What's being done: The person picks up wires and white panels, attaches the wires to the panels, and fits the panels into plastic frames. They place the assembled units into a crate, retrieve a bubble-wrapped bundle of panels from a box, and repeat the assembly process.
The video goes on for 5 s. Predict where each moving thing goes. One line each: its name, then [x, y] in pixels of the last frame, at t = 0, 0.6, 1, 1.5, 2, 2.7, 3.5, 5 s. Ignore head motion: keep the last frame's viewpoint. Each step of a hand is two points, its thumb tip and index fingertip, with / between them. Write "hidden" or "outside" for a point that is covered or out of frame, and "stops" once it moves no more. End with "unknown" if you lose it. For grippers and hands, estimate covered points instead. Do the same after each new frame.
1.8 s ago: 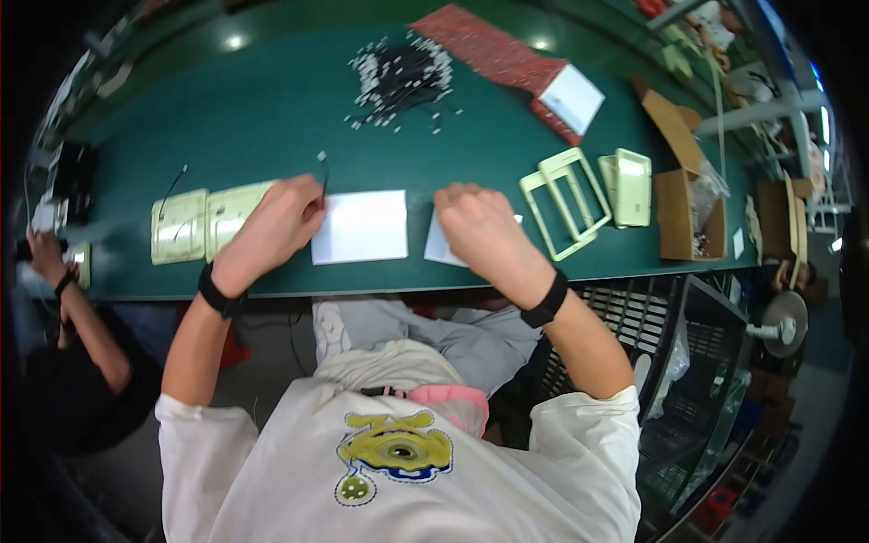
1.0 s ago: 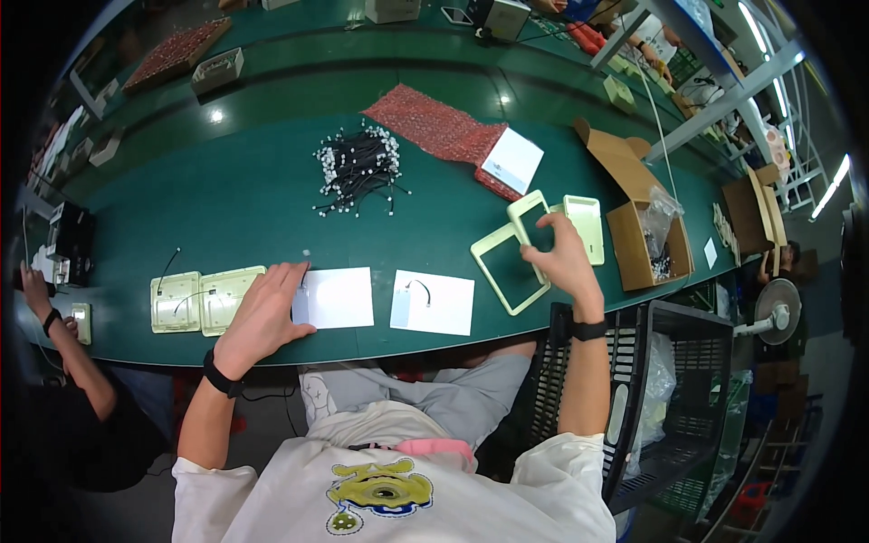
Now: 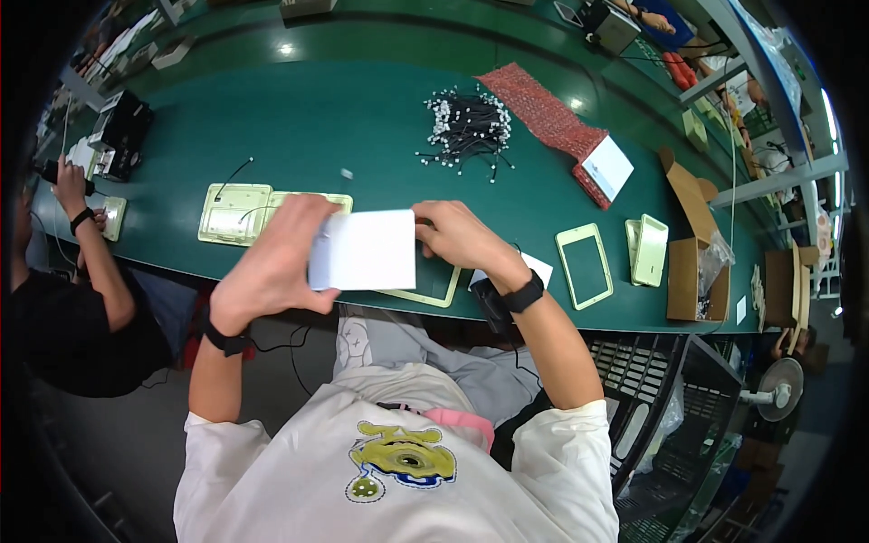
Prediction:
white rectangular panel: [363, 250] [407, 263] [408, 259] [409, 259] [415, 256] [417, 258] [412, 253] [412, 253]
white rectangular panel: [516, 276] [516, 276] [516, 276] [548, 262] [581, 252] [564, 255] [518, 276] [525, 282]
pale green open plastic frame: [418, 274] [410, 261] [410, 261] [410, 259] [416, 256] [418, 259] [412, 253] [412, 253]
pale green open plastic frame: [584, 266] [576, 264] [578, 255] [578, 255] [578, 255] [559, 257] [512, 282] [514, 282]
black wire with white connectors: [338, 194] [416, 244] stops
black wire with white connectors: [494, 254] [494, 254] [494, 254] [548, 239] [593, 226] [520, 268] stops
left hand: [326, 285]/[331, 204] [369, 286]/[392, 235] [369, 281]/[393, 235] [373, 289]/[391, 242] [381, 287]/[396, 247] [384, 295]/[400, 253] [470, 318]/[487, 278] [471, 303]/[490, 275]
right hand: [413, 226]/[403, 221] [567, 282]/[591, 247] [520, 298]/[536, 249] [534, 306]/[547, 265] [569, 275]/[584, 244] [553, 288]/[561, 251] [515, 324]/[517, 279] [524, 319]/[534, 280]

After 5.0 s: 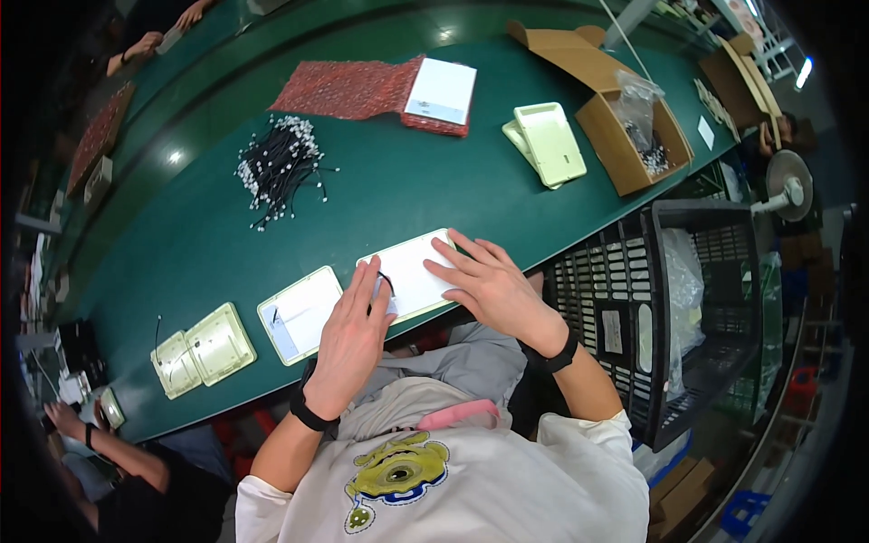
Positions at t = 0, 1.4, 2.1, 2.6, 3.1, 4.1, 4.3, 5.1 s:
pale green plastic back cover: [550, 143] [368, 319] [341, 371] [286, 326] [285, 328] [283, 333] [286, 334] [260, 322]
left hand: [386, 318]/[384, 283] [327, 308]/[341, 279] [285, 343]/[274, 321] [290, 311]/[294, 300] [256, 335]/[253, 311] [297, 360]/[278, 326] [298, 360]/[281, 323] [294, 367]/[270, 350]
right hand: [450, 300]/[431, 260] [415, 373]/[405, 302] [401, 393]/[353, 343] [351, 352]/[310, 291] [351, 344]/[308, 296] [365, 331]/[306, 302] [367, 329]/[308, 303] [337, 325]/[282, 293]

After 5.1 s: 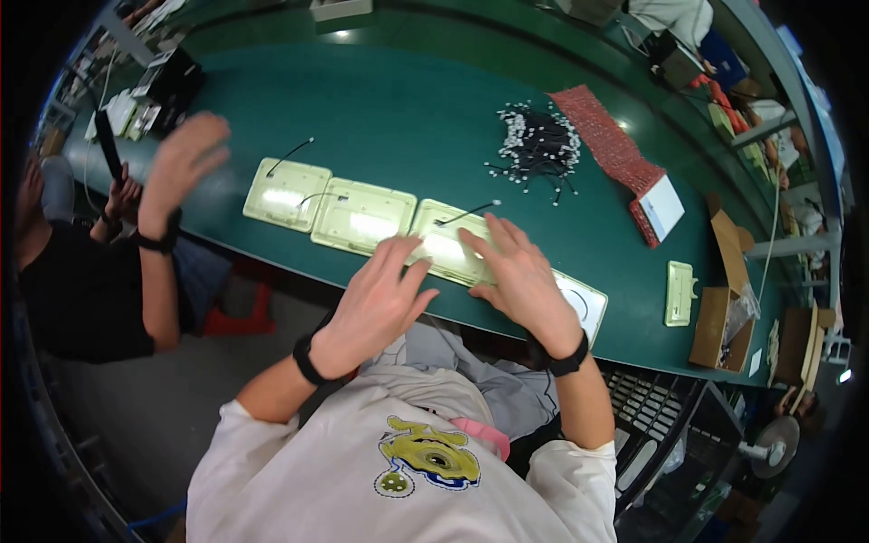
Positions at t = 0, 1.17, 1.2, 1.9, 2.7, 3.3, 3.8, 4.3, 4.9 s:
pale green plastic back cover: [455, 243] [241, 169] stops
pale green plastic back cover: [679, 293] [673, 292] [669, 294] [634, 293] [612, 299] [541, 264] [534, 262] [513, 265] [516, 267]
black wire with white connectors: [581, 299] [596, 307] [595, 308] [536, 240] [529, 241] hidden hidden [289, 131] [289, 131]
left hand: [423, 297]/[427, 268] [558, 296]/[570, 283] [559, 294]/[570, 284] [520, 224]/[522, 229] [524, 235]/[531, 236] [505, 244]/[523, 236] [500, 242]/[521, 226] [472, 284]/[493, 237] [471, 289]/[496, 240]
right hand: [476, 293]/[463, 232] [651, 307]/[679, 301] [646, 307]/[675, 303] [632, 323]/[622, 270] [608, 335]/[622, 275] [538, 311]/[557, 234] [528, 308]/[550, 236] [518, 301]/[523, 243] [531, 308]/[526, 247]

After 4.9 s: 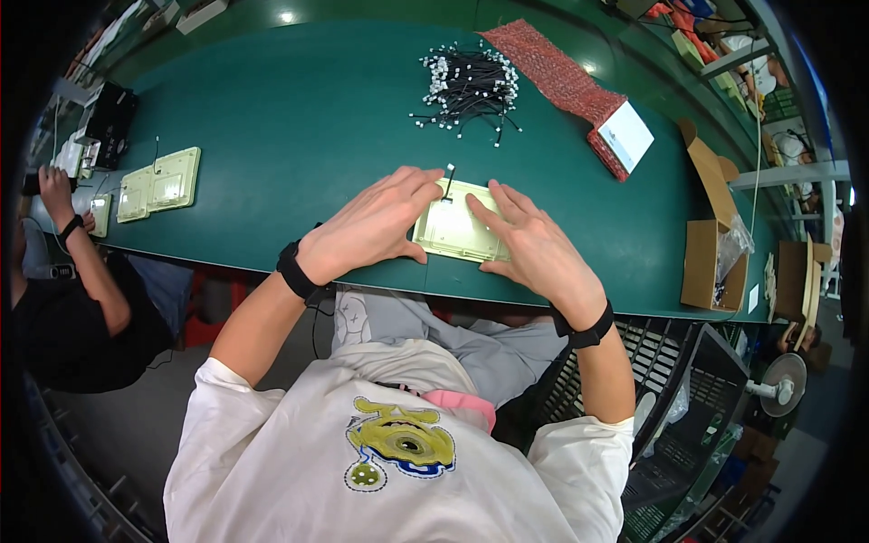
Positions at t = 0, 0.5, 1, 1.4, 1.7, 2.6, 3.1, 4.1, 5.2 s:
pale green plastic back cover: [462, 221] [445, 218] [285, 175] [221, 166] stops
white rectangular panel: [626, 136] [626, 136] [626, 136] [627, 136] [614, 130] [598, 175] [408, 198] [381, 232] [389, 223]
white rectangular panel: hidden hidden hidden hidden hidden [623, 153] [561, 264] [510, 216] [482, 252]
left hand: [419, 252]/[438, 195] [412, 257]/[434, 198] [272, 222]/[289, 167] [209, 211]/[206, 155] [340, 233]/[333, 208] [592, 156]/[592, 160] [372, 216]/[394, 199] [391, 239]/[358, 190] [422, 124]/[419, 115]
right hand: [490, 264]/[473, 198] [480, 273]/[474, 198] [394, 264]/[405, 187] [613, 146]/[650, 140] [593, 117]/[631, 120] [629, 168]/[631, 157] [581, 257]/[572, 221] [496, 240]/[527, 191] [494, 154]/[497, 147]

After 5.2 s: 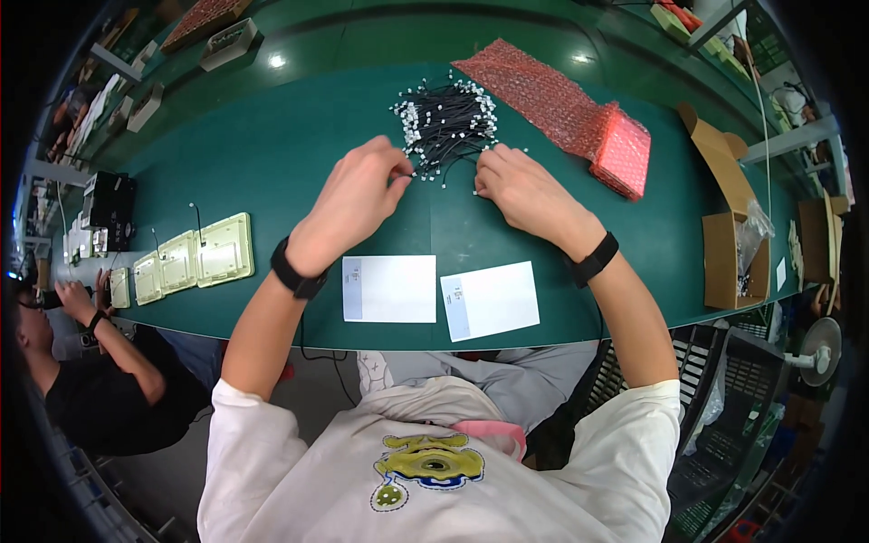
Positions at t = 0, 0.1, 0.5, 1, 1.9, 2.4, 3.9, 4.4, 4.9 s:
black wire with white connectors: [414, 174] [415, 168] [419, 166] [367, 165] [345, 226] [355, 239] [329, 275] [337, 270] [333, 281]
black wire with white connectors: [489, 174] [484, 185] [525, 213] [499, 269] [508, 243] [499, 251] [492, 255] [464, 288] [492, 248]
left hand: [404, 182]/[399, 172] [412, 174]/[408, 168] [415, 169]/[411, 166] [393, 209]/[397, 206] [358, 260]/[357, 250] [361, 271]/[360, 259] [350, 272]/[346, 269] [349, 270]/[352, 264] [347, 277]/[345, 275]
right hand: [485, 194]/[487, 186] [488, 196]/[491, 188] [514, 219]/[516, 213] [487, 276]/[487, 267] [482, 290]/[477, 287] [477, 298]/[476, 300] [461, 301]/[464, 294] [476, 285]/[472, 278] [460, 292]/[459, 290]

